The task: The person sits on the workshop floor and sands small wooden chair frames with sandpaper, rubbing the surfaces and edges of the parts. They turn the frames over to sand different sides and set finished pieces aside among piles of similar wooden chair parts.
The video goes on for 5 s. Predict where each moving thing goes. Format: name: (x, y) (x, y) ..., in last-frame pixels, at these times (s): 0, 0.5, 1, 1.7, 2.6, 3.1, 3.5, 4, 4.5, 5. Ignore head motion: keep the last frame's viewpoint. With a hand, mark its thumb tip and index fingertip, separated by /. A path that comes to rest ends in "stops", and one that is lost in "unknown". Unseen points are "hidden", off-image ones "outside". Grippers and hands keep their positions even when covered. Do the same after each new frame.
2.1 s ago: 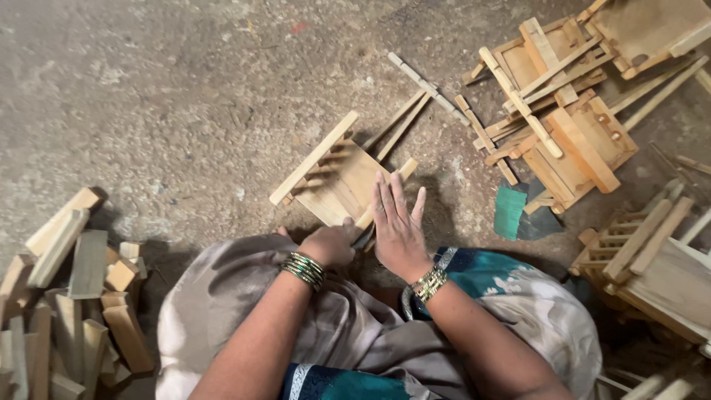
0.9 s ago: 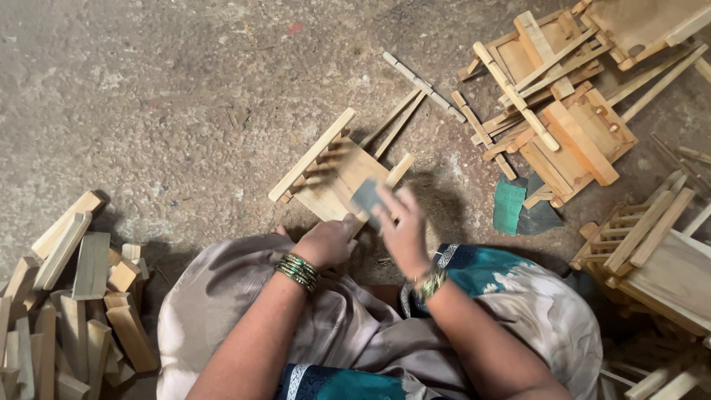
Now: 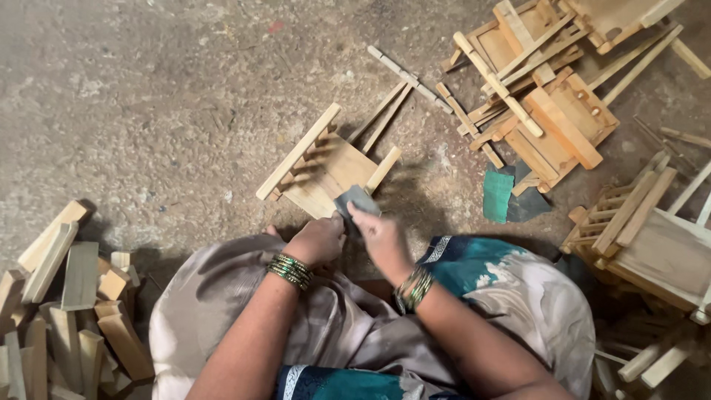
pale wooden frame with slatted sides and long shafts: (332, 174) (333, 167) (321, 157) (325, 156) (320, 156) stops
gray piece of sandpaper: (357, 208) (349, 203) (404, 200) (386, 195) (378, 193) (373, 195) (370, 197) (364, 201) (374, 195) (366, 199)
left hand: (342, 235)/(338, 223) (328, 229)/(331, 220) (307, 212)/(305, 190) (350, 201)/(342, 181) (340, 200)/(335, 183) (347, 191)/(341, 184) (336, 195)/(341, 183) (333, 199)/(356, 174) (339, 199)/(356, 176) (330, 202)/(356, 176)
right hand: (362, 219)/(353, 207) (357, 209)/(347, 201) (410, 209)/(411, 189) (383, 199)/(378, 186) (372, 188)/(381, 179) (373, 190)/(376, 187) (371, 193)/(373, 188) (366, 200)/(370, 194) (367, 191)/(374, 190) (361, 191)/(371, 192)

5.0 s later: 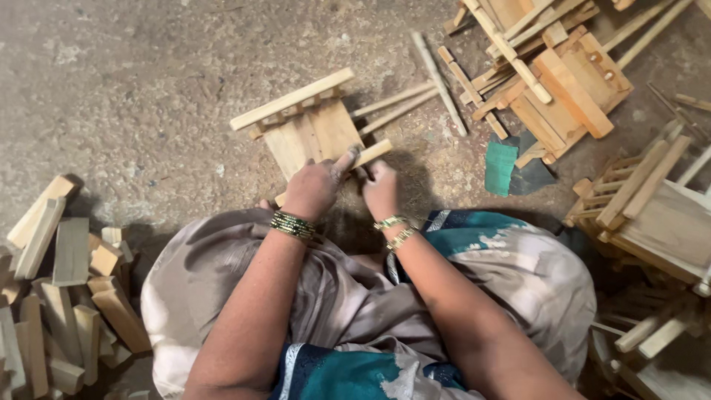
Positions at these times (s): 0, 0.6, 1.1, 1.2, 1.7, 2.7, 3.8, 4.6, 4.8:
gray piece of sandpaper: (364, 174) (370, 169) (363, 177) (374, 177) (370, 169) (350, 184) (343, 170) (345, 180) (345, 171)
left hand: (328, 177)/(354, 150) (330, 179)/(352, 151) (330, 180)/(354, 151) (324, 181)/(352, 154) (330, 178)/(346, 154) (343, 166)/(346, 137) (333, 171)/(340, 138) stops
right hand: (360, 165)/(370, 167) (370, 170)/(375, 168) (361, 171)/(370, 173) (364, 171)/(372, 173) (366, 165)/(372, 162) (344, 188)/(354, 186) (340, 172)/(345, 171) (341, 185)/(348, 180) (343, 175)/(347, 171)

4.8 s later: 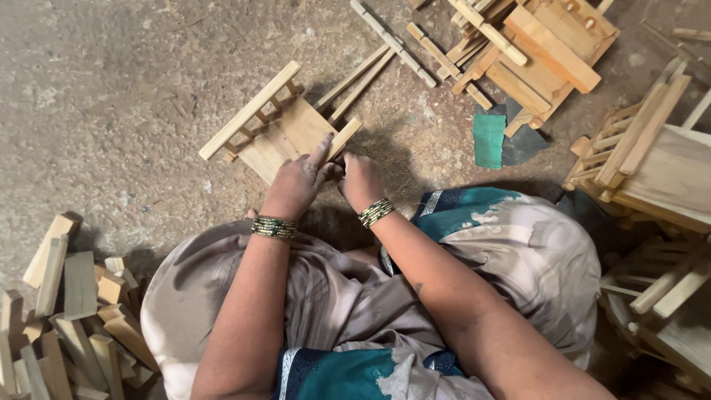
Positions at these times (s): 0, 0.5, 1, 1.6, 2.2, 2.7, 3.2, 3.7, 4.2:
pale wooden frame with slatted sides and long shafts: (289, 134) (289, 135) (291, 134) (292, 136) (293, 133) (295, 132) (295, 131) (293, 129) (304, 124)
gray piece of sandpaper: (339, 166) (337, 173) (337, 172) (339, 171) (341, 173) (342, 171) (341, 167) (354, 167) (354, 175)
right hand: (338, 170)/(341, 165) (335, 170)/(340, 167) (340, 161)/(341, 166) (336, 176)/(344, 174) (349, 171)/(348, 170) (345, 167)/(347, 170) (343, 158)/(345, 161) (357, 166)/(360, 166) (361, 180)/(361, 173)

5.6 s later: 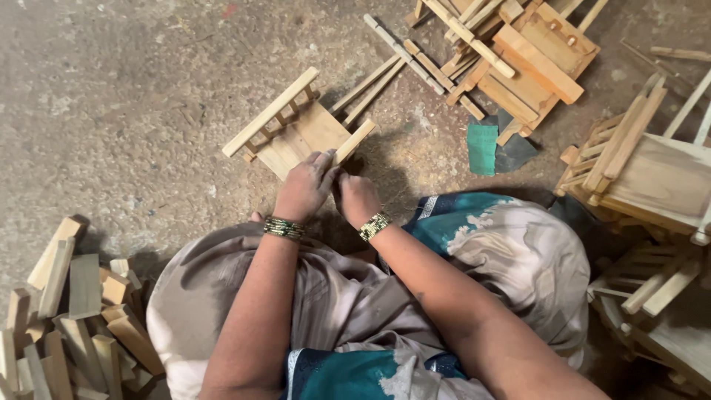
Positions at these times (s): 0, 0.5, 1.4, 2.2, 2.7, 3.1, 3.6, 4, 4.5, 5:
gray piece of sandpaper: (337, 184) (336, 189) (337, 188) (346, 178) (340, 188) (339, 190) (343, 190) (340, 197) (333, 199) (335, 200)
right hand: (339, 183)/(340, 183) (334, 190)/(339, 185) (336, 182)/(343, 184) (343, 179)/(351, 174) (336, 190)/(344, 187) (338, 193)/(343, 187) (346, 194)/(352, 192) (342, 203)/(348, 197) (329, 198)/(331, 194) (332, 198)/(333, 192)

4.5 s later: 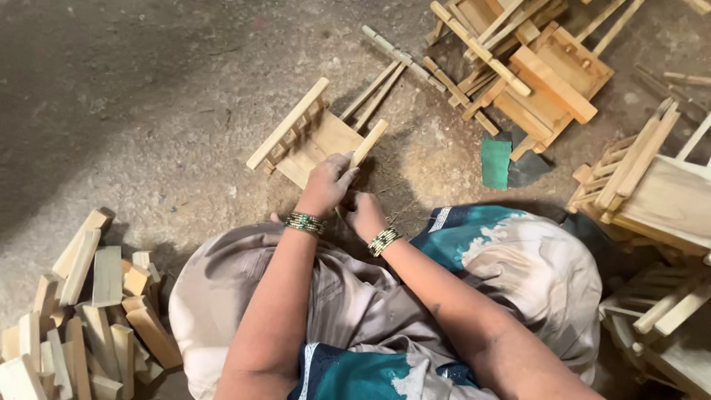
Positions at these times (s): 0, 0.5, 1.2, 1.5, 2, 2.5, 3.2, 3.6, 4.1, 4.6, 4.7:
pale wooden frame with slatted sides and long shafts: (321, 144) (322, 144) (322, 144) (322, 144) (321, 144) (321, 143) (320, 143) (321, 145) (318, 133) (319, 127) (319, 127)
gray piece of sandpaper: (344, 207) (346, 208) (339, 209) (342, 207) (345, 206) (344, 199) (343, 208) (351, 198) (471, 168) (455, 166) (454, 165)
left hand: (356, 170)/(352, 156) (355, 169)/(354, 156) (352, 172)/(352, 157) (353, 171)/(353, 155) (352, 172)/(353, 156) (351, 173)/(350, 161) (352, 173)/(350, 158) (355, 168)/(352, 153) (355, 150)/(347, 144) (352, 140)/(346, 134) (353, 142)/(345, 135)
right hand: (341, 206)/(343, 202) (344, 206)/(345, 200) (331, 200)/(337, 205) (344, 200)/(344, 201) (339, 195)/(341, 195) (339, 194)/(347, 197) (340, 203)/(344, 201) (347, 201)/(354, 199) (460, 175)/(460, 183) (453, 170)/(455, 178) (452, 170)/(453, 178)

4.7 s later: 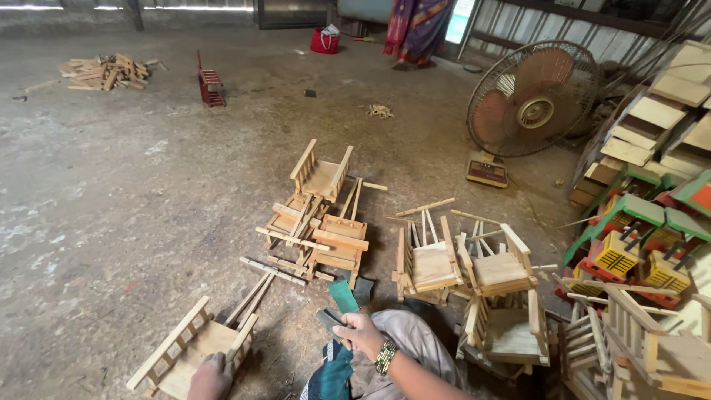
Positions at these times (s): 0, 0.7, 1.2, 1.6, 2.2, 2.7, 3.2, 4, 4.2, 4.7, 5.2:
pale wooden frame with slatted sides and long shafts: (202, 352) (208, 373) (209, 384) (198, 354) (201, 355) (202, 362) (214, 335) (274, 337) (271, 347) (238, 353) (237, 356)
gray piece of sandpaper: (330, 320) (326, 337) (327, 340) (328, 335) (329, 335) (326, 337) (299, 349) (259, 291) (250, 299) (315, 301) (300, 357)
left hand: (240, 349)/(231, 347) (184, 353)/(160, 337) (190, 348)/(184, 337) (193, 338)/(193, 326) (208, 353)/(208, 332) (197, 356)/(199, 339) (165, 356)/(153, 349) (245, 399)/(246, 366) (259, 393)/(254, 392) (256, 389)/(247, 382) (265, 377)/(247, 376)
right hand: (330, 325)/(335, 331) (333, 343)/(337, 348) (335, 345)/(338, 351) (335, 339)/(338, 345) (334, 340)/(337, 345) (334, 342)/(336, 346) (301, 357)/(287, 348) (281, 317)/(267, 307) (276, 317)/(260, 309) (323, 304)/(314, 298) (304, 357)/(309, 356)

